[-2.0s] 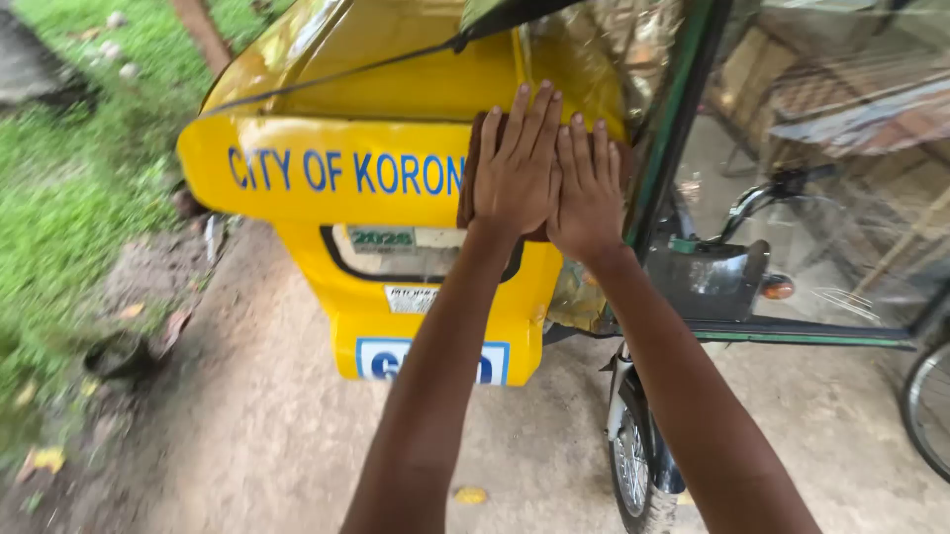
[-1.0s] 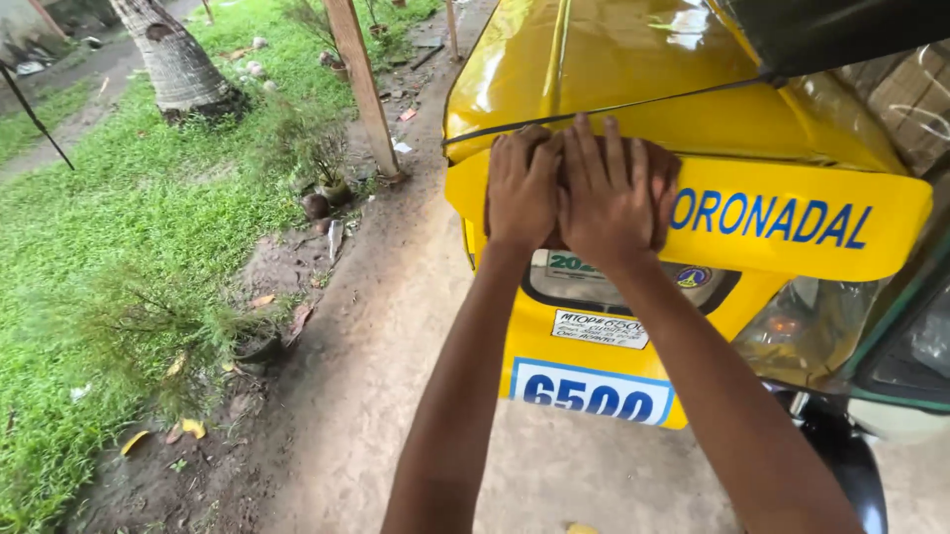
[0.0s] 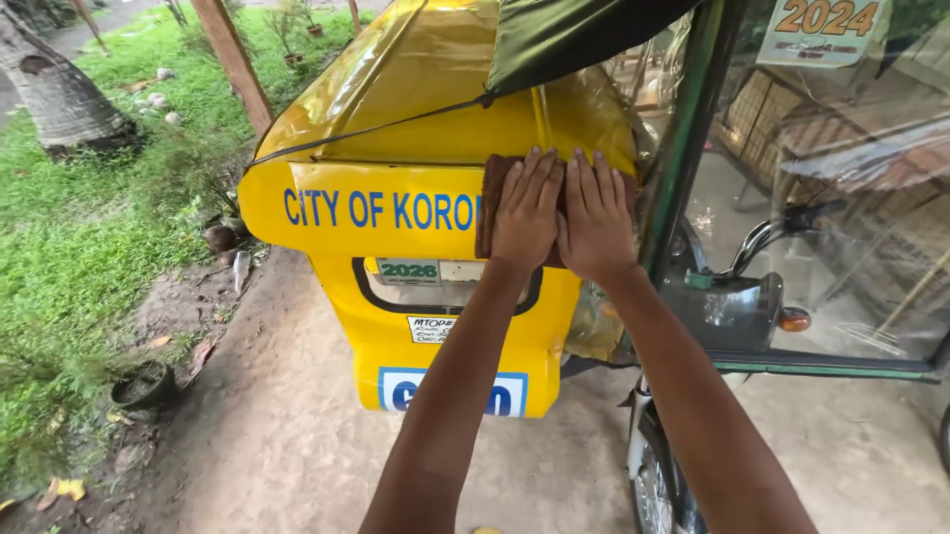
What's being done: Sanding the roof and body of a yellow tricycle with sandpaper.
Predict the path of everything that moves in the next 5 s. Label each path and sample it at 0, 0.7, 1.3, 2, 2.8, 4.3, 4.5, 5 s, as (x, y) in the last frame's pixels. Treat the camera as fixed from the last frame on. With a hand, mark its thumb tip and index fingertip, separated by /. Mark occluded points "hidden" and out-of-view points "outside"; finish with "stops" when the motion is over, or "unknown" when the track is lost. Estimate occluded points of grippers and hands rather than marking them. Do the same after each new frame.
brown sandpaper sheet: (558, 208) (390, 199) (316, 198) (564, 207) (344, 201) (487, 222) (412, 223) (307, 214)
left hand: (550, 195)/(558, 162) (368, 193)/(368, 148) (302, 190)/(289, 149) (558, 202)/(558, 159) (320, 198)/(309, 156) (453, 213)/(445, 178) (377, 214)/(345, 182) (272, 211)/(261, 200)
right hand: (558, 212)/(574, 160) (376, 200)/(380, 148) (301, 201)/(292, 151) (559, 212)/(570, 158) (328, 204)/(332, 151) (474, 223)/(471, 174) (400, 228)/(392, 177) (265, 215)/(261, 171)

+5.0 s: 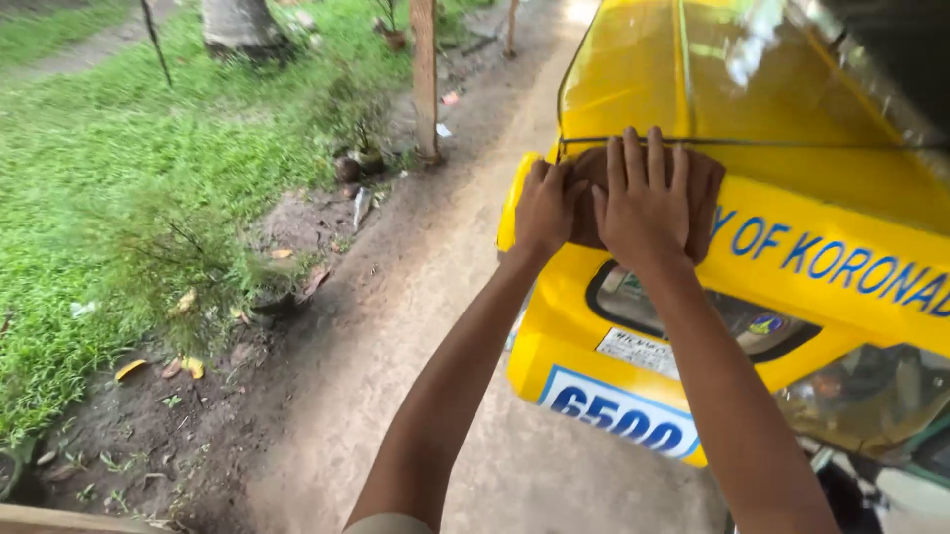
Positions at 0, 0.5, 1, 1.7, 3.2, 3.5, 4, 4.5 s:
brown sandpaper sheet: (635, 200) (613, 142) (591, 111) (621, 127) (685, 122) (777, 131) (919, 134) (844, 129)
left hand: (581, 183)/(569, 166) (565, 122)/(558, 99) (571, 95)/(589, 75) (628, 86)/(649, 59) (682, 100)/(723, 101) (773, 106)/(822, 108) (905, 123)/outside (830, 117)/(884, 118)
right hand: (595, 190)/(616, 140) (589, 120)/(599, 103) (583, 94)/(593, 71) (626, 150)/(651, 121) (687, 115)/(719, 117) (783, 116)/(836, 124) (912, 117)/outside (835, 116)/(891, 112)

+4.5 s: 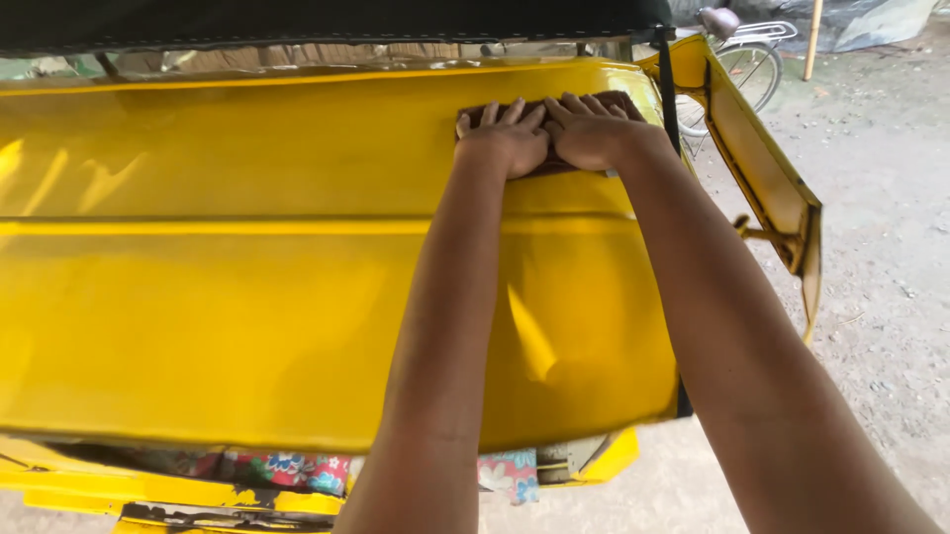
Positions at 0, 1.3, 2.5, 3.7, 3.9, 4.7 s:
brown sandpaper sheet: (551, 135) (583, 312) (598, 191) (546, 372) (552, 318) (573, 198)
left hand: (539, 137)/(541, 103) (564, 298)/(566, 241) (589, 170)/(595, 142) (531, 373)/(545, 331) (539, 304)/(548, 264) (559, 186)/(573, 167)
right hand: (550, 133)/(548, 95) (584, 296)/(590, 250) (602, 171)/(608, 133) (555, 353)/(569, 287) (556, 296)/(567, 237) (578, 180)/(586, 145)

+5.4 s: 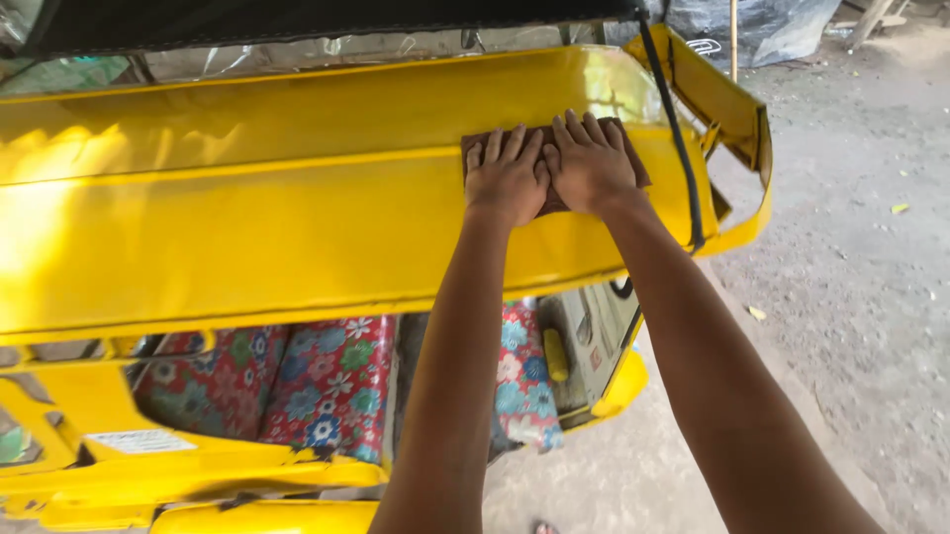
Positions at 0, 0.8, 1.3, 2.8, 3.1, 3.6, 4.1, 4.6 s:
brown sandpaper sheet: (552, 168) (501, 186) (497, 138) (415, 268) (431, 216) (440, 166) (414, 197) (284, 266)
left hand: (541, 166)/(537, 136) (493, 184)/(484, 146) (490, 132)/(483, 108) (403, 272)/(406, 231) (412, 208)/(417, 179) (420, 163)/(425, 136) (393, 196)/(403, 169) (272, 279)/(275, 233)
right hand: (551, 150)/(560, 118) (501, 174)/(503, 149) (493, 125)/(496, 103) (410, 259)/(419, 218) (424, 206)/(433, 177) (427, 164)/(437, 132) (404, 191)/(416, 164) (273, 264)/(285, 221)

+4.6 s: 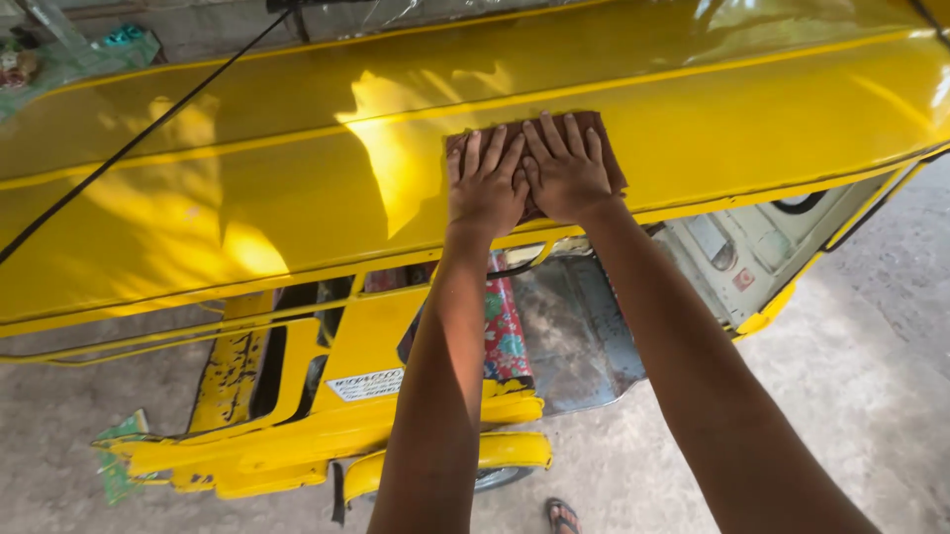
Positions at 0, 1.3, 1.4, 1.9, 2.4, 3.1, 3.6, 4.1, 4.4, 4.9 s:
brown sandpaper sheet: (533, 168) (464, 101) (464, 110) (430, 185) (406, 206) (409, 130) (399, 114) (393, 150) (378, 174) (361, 195)
left hand: (524, 180)/(521, 138) (451, 102)/(446, 79) (452, 106)/(443, 85) (420, 192)/(416, 157) (395, 211)/(394, 174) (397, 130)/(397, 107) (387, 118)/(385, 96) (378, 150)/(383, 127) (365, 177)/(366, 149) (350, 194)/(351, 162)
right hand: (528, 164)/(530, 125) (459, 101)/(452, 75) (458, 111)/(454, 80) (424, 183)/(427, 147) (399, 204)/(407, 165) (393, 120)/(402, 96) (381, 108)/(392, 86) (379, 148)/(389, 121) (373, 173)/(384, 138) (356, 194)/(370, 159)

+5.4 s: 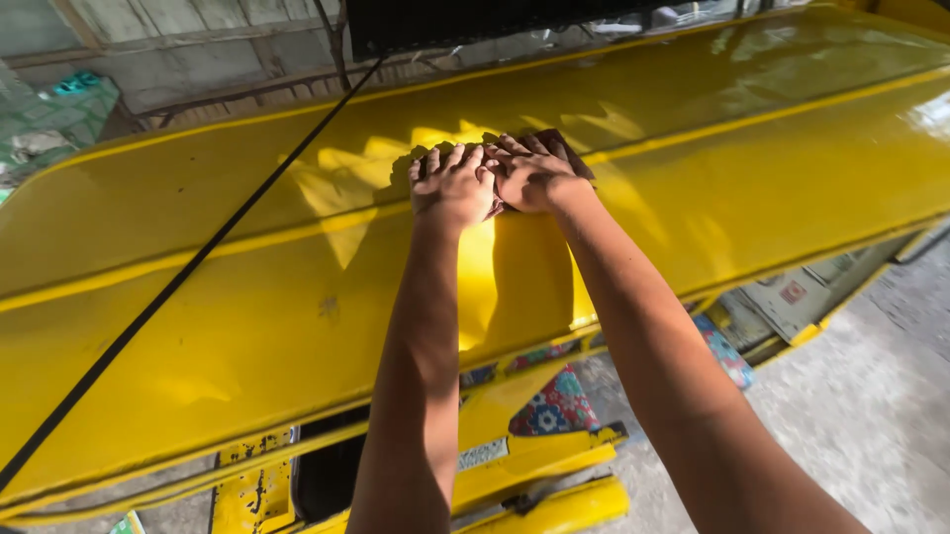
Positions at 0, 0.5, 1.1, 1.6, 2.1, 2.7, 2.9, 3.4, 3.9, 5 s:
brown sandpaper sheet: (500, 174) (493, 153) (495, 177) (468, 240) (490, 198) (469, 147) (474, 155) (441, 230) (387, 281) (369, 229)
left hand: (487, 168)/(476, 145) (482, 149)/(471, 128) (476, 182)/(471, 155) (467, 244)/(455, 207) (480, 191)/(470, 164) (458, 142)/(445, 120) (460, 148)/(448, 123) (436, 225)/(420, 195) (378, 280)/(366, 240) (360, 227)/(350, 196)
right hand: (490, 175)/(492, 146) (487, 161)/(484, 128) (488, 180)/(487, 148) (466, 232)/(470, 200) (488, 193)/(484, 165) (467, 149)/(455, 132) (469, 149)/(458, 131) (432, 227)/(432, 192) (379, 279)/(383, 234) (357, 229)/(357, 196)

